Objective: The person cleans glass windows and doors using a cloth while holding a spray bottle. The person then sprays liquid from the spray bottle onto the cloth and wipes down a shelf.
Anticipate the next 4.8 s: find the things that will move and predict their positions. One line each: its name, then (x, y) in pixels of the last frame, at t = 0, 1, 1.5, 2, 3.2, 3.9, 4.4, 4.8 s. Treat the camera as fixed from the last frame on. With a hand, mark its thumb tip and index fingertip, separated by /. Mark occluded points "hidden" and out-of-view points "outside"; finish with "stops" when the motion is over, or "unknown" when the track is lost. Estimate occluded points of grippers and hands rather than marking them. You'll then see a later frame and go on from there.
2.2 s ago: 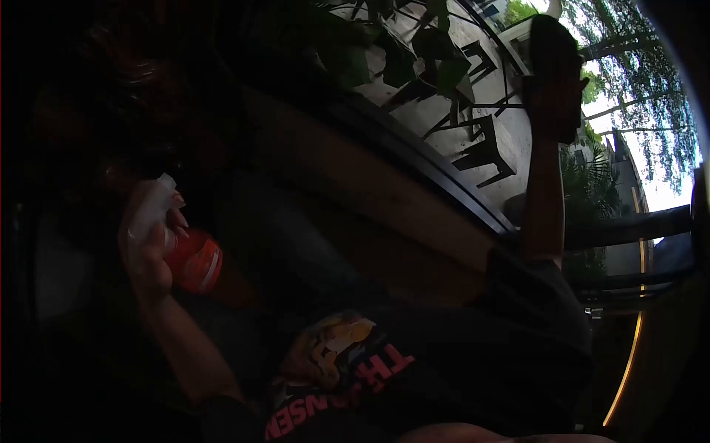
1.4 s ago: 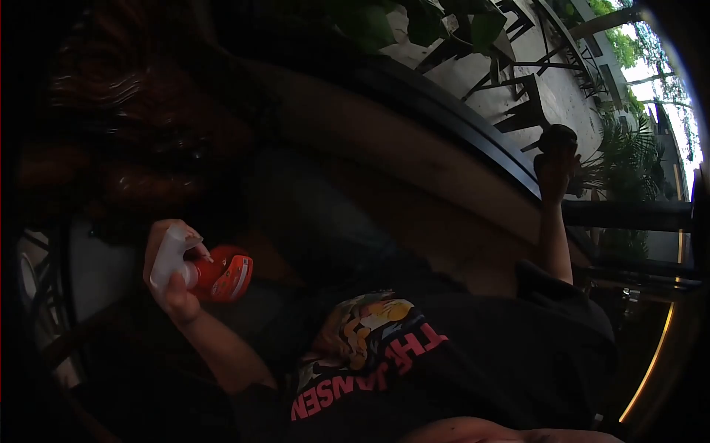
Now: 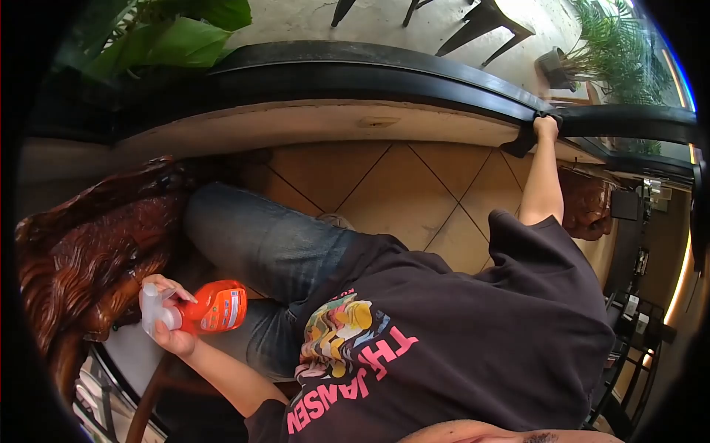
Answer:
orange spray bottle: (200, 310) (192, 358) (187, 338) (184, 366) (204, 381) (188, 400) (188, 385) (190, 363)
dark gray cloth: (532, 131) (159, 141) (467, 125) (195, 132) hidden hidden hidden hidden
left hand: (155, 324)/(159, 280) (159, 377)/(158, 337) (155, 350)/(153, 308) (164, 377)/(162, 340) (191, 392)/(182, 361) (174, 413)/(159, 382) (166, 387)/(150, 364) (163, 358)/(150, 344)
right hand: (541, 119)/(545, 116) (149, 149)/(146, 137) (462, 124)/(469, 109) (202, 139)/(176, 130) unknown

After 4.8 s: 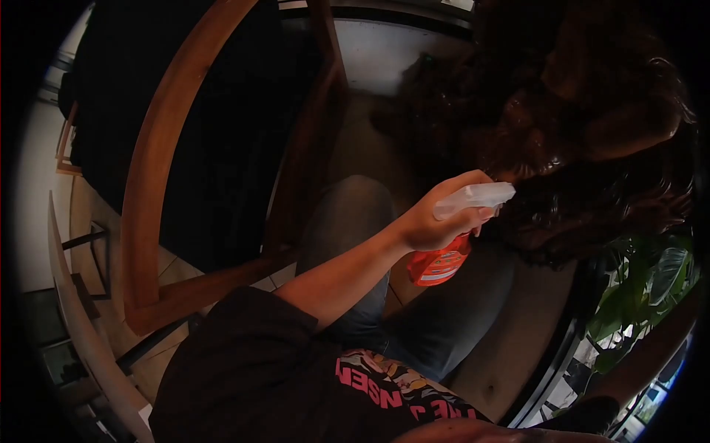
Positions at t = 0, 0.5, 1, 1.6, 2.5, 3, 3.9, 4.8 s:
orange spray bottle: (449, 248) (441, 205) hidden hidden hidden hidden hidden hidden
left hand: (488, 219)/(504, 200) (454, 125)/(465, 112) unknown

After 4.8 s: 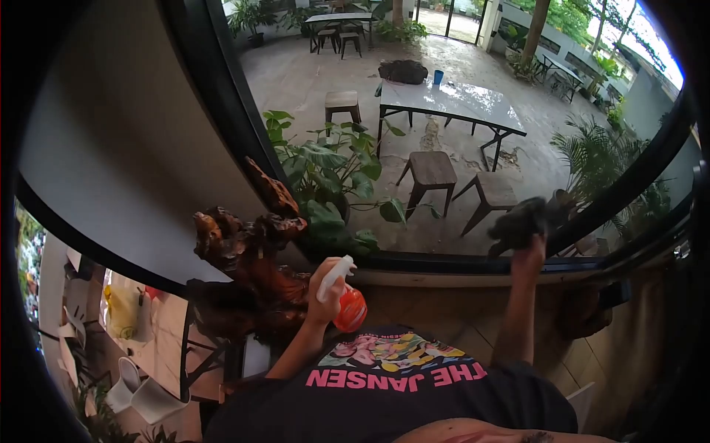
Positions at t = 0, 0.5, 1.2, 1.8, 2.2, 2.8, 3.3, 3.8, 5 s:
orange spray bottle: (345, 301) (299, 316) (313, 310) (307, 334) (300, 345) (284, 336) (302, 319) (332, 308) (476, 244)
dark gray cloth: (519, 225) (435, 78) (310, 118) (271, 84) (264, 44) (556, 44) (319, 42) (599, 119) (629, 147)
left hand: (341, 277)/(348, 264) (292, 303)/(305, 284) (307, 297)/(313, 281) (298, 320)/(304, 302) (293, 335)/(298, 319) (275, 323)/(283, 307) (304, 305)/(311, 294) (320, 283)/(330, 276) (474, 213)/(470, 219)
right hand: (537, 233)/(538, 218) (416, 97)/(431, 74) (326, 135)/(301, 131) (276, 95)/(254, 86) (264, 68)/(243, 52) (542, 27)/(553, 33) (327, 69)/(300, 49) (586, 112)/(596, 108) (629, 127)/(643, 130)

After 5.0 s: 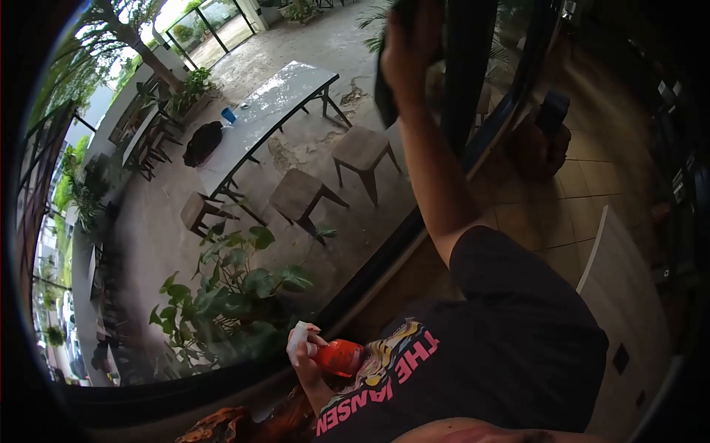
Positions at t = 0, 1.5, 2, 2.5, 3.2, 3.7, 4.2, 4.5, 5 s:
orange spray bottle: (331, 354) (339, 346) (349, 359) (338, 375) (337, 349) (344, 348) (330, 376) (317, 402) (302, 426)
dark gray cloth: (402, 50) (283, 60) outside outside (448, 70) outside (299, 159) outside (126, 179)
left hand: (302, 343)/(312, 330) (331, 329)/(334, 317) (335, 344)/(336, 329) (319, 365)/(321, 351) (335, 332)/(337, 320) (346, 339)/(344, 326) (330, 372)/(326, 358) (317, 397)/(313, 385) (301, 425)/(298, 412)
right hand: (377, 24)/(402, 0) (302, 80)/(310, 39) outside outside (437, 74)/(442, 60) outside (312, 182)/(302, 168) outside (121, 186)/(89, 176)

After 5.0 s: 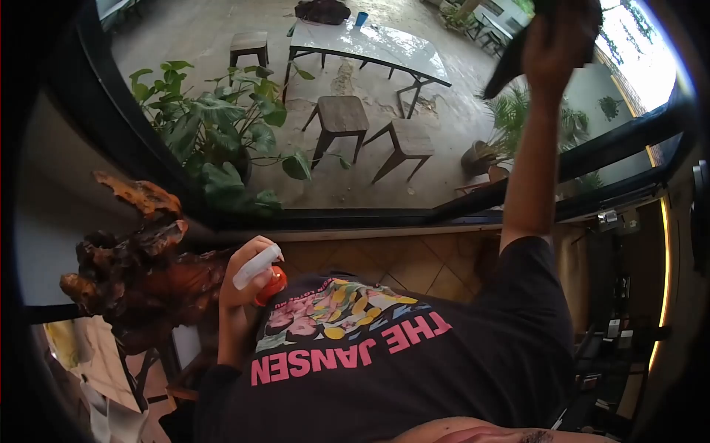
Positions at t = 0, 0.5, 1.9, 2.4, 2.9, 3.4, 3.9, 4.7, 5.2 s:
orange spray bottle: (266, 277) (219, 299) (175, 336) (188, 321) (192, 320) (232, 325) (434, 273) (522, 253) (558, 231)
dark gray cloth: (549, 35) (299, 150) (122, 52) hidden hidden (529, 31) (540, 95) (514, 198) (517, 264)
left hand: (270, 274)/(277, 257) (227, 297)/(232, 280) (184, 351)/(192, 322) (199, 326)/(200, 308) (197, 314)/(203, 291) (230, 322)/(239, 296) (440, 273)/(437, 259) (523, 258)/(523, 257) (558, 234)/(561, 235)
right hand: (530, 19)/outside (309, 163)/(283, 163) (139, 64)/(116, 74) unknown

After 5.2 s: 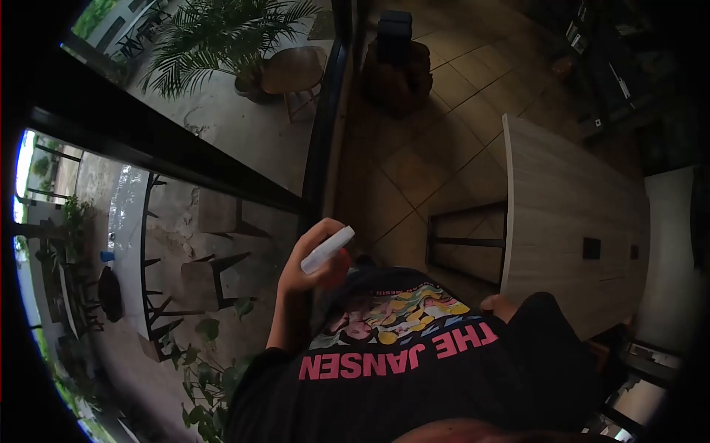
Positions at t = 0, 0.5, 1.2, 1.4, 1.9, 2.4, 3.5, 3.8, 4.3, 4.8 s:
orange spray bottle: (332, 258) (413, 89) (484, 38) (490, 29) (484, 7) outside outside outside outside outside
dark gray cloth: (392, 210) (469, 191) (502, 72) (509, 55) (497, 20) (489, 11) outside outside outside outside
left hand: (338, 260)/(345, 239) (426, 81)/(420, 72) (494, 41)/(485, 39) (501, 32)/(491, 32) (495, 3)/(489, 7) outside outside outside outside outside
right hand: (485, 303)/(481, 295) (473, 186)/(472, 183) (508, 63)/(504, 61) (522, 53)/(510, 46) (497, 16)/(491, 15) (494, 9)/(485, 8) outside outside outside outside

